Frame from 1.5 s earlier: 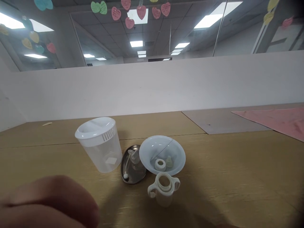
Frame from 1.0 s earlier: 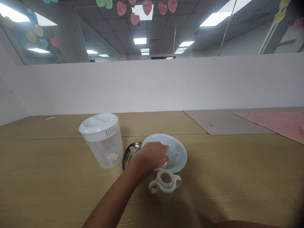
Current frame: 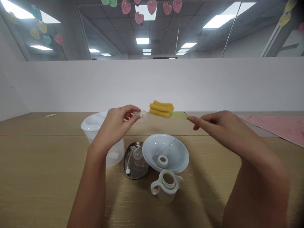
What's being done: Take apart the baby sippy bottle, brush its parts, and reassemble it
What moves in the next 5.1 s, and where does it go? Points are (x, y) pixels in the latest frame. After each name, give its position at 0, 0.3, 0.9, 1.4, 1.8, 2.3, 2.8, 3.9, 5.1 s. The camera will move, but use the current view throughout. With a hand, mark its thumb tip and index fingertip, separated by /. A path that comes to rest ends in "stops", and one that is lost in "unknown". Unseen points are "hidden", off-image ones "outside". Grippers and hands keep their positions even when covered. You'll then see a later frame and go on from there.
yellow sponge brush with green handle: (175, 113) (167, 120) (178, 115) (180, 115) (180, 115) (181, 121) (174, 125) hidden (193, 115)
clear silicone nipple: (142, 115) (143, 120) (139, 157) (139, 162) (139, 162) (139, 161) (139, 161) hidden hidden
white screw collar ring: (162, 161) (162, 161) (162, 161) (162, 161) (165, 162) (152, 117) (146, 121) (137, 155) (139, 160)
left hand: (141, 115)/(142, 114) (143, 119)/(143, 121) (135, 158)/(137, 156) (138, 157)/(140, 153) (164, 166)/(163, 163) (153, 122)/(151, 114) (152, 126)/(152, 118) (134, 161)/(134, 155) (136, 166)/(139, 155)
right hand: (190, 118)/(197, 132) (179, 124)/(192, 137) (195, 123)/(200, 130) (199, 123)/(203, 132) (198, 122)/(203, 133) (197, 124)/(206, 136) (190, 130)/(209, 146) unknown

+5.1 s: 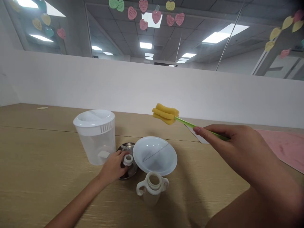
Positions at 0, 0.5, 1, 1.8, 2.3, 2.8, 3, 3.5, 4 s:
yellow sponge brush with green handle: (181, 120) (177, 121) (180, 123) hidden hidden hidden hidden hidden (136, 155)
sippy bottle body with white handles: (152, 188) (152, 188) (158, 195) (118, 158) (120, 154) (123, 154) (124, 156) (121, 153) (121, 153)
left hand: (125, 166)/(130, 155) (146, 187)/(146, 166) (162, 222)/(162, 184) (129, 158)/(117, 145) (127, 156)/(121, 144) (124, 158)/(124, 145) (126, 158)/(125, 147) (126, 155)/(120, 144) (125, 156)/(118, 144)
right hand: (196, 130)/(201, 141) (193, 130)/(197, 140) (193, 131)/(197, 140) (175, 156)/(171, 157) (170, 148)/(167, 151) (161, 148)/(158, 153) (156, 148)/(156, 154) (148, 148)/(150, 154) (145, 150)/(146, 155)

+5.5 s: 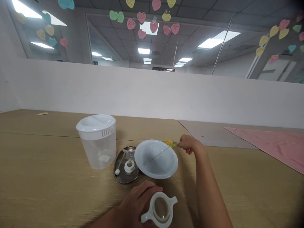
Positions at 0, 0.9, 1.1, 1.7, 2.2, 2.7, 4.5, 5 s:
yellow sponge brush with green handle: (175, 144) (183, 169) stops
sippy bottle body with white handles: (159, 212) (154, 225) stops
thin wire straw brush: (157, 155) (163, 156) (157, 152) (150, 157) (160, 164) (160, 165) (157, 204) (155, 203)
weighted straw with round connector: (121, 161) hidden hidden hidden (122, 160) (122, 159) (143, 170) (145, 172)
left hand: (160, 226)/(161, 190) (126, 159)/(126, 156) (126, 160)/(125, 158) (125, 160)/(122, 165) (124, 161)/(122, 166) (124, 161)/(123, 165) (141, 170)/(145, 168) (143, 171)/(147, 169)
right hand: (181, 149)/(181, 148) (170, 146)/(173, 148) (165, 137)/(166, 140) (160, 146)/(159, 157) (163, 155)/(165, 166) (164, 156)/(167, 167) (181, 227)/(167, 205) (164, 196)/(162, 198)

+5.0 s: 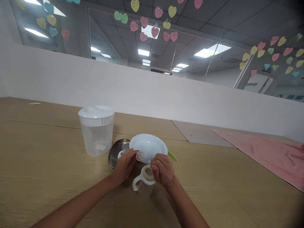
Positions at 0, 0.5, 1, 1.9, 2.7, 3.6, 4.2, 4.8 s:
thin wire straw brush: (148, 161) (148, 160) (145, 164) (145, 159) (145, 155) (145, 153) (149, 155) (157, 154)
left hand: (137, 156)/(141, 156) (138, 157)/(142, 158) (137, 156)/(142, 159) (139, 153)/(141, 159) (140, 156)/(143, 156) (141, 153)/(142, 156) (141, 154)/(141, 161) (144, 155)/(145, 161)
right hand: (154, 167)/(152, 172) (149, 157)/(149, 166) (152, 177)/(145, 170) (146, 155)/(146, 160) (146, 151)/(144, 156) (147, 152)/(144, 154) (150, 155)/(149, 154) (169, 152)/(164, 150)

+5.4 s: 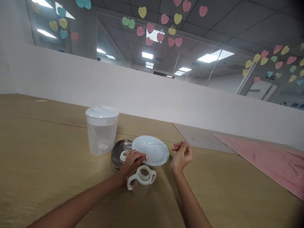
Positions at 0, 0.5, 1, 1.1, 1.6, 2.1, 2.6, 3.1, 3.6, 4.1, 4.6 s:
sippy bottle body with white handles: (142, 181) (142, 181) (142, 181) (142, 181) (142, 181) (142, 181) (142, 181) (142, 181) (142, 181) (147, 178) (145, 172)
thin wire straw brush: (170, 142) (158, 144) (157, 145) (157, 146) (156, 148) (155, 149) (148, 149) stops
weighted straw with round connector: (146, 158) (147, 157) (148, 158) (148, 158) (148, 158) (148, 157) (143, 153) (147, 147) (150, 155) (149, 155) (158, 143)
left hand: (144, 156)/(148, 160) (144, 156)/(147, 160) (144, 157)/(147, 161) (144, 157)/(147, 160) (144, 157)/(147, 160) (144, 156)/(146, 160) (143, 153)/(144, 159) (139, 151)/(142, 149) (140, 181)/(147, 163) (145, 182)/(149, 163) (143, 174)/(147, 157)
right hand: (186, 142)/(180, 144) (169, 144)/(169, 145) unknown

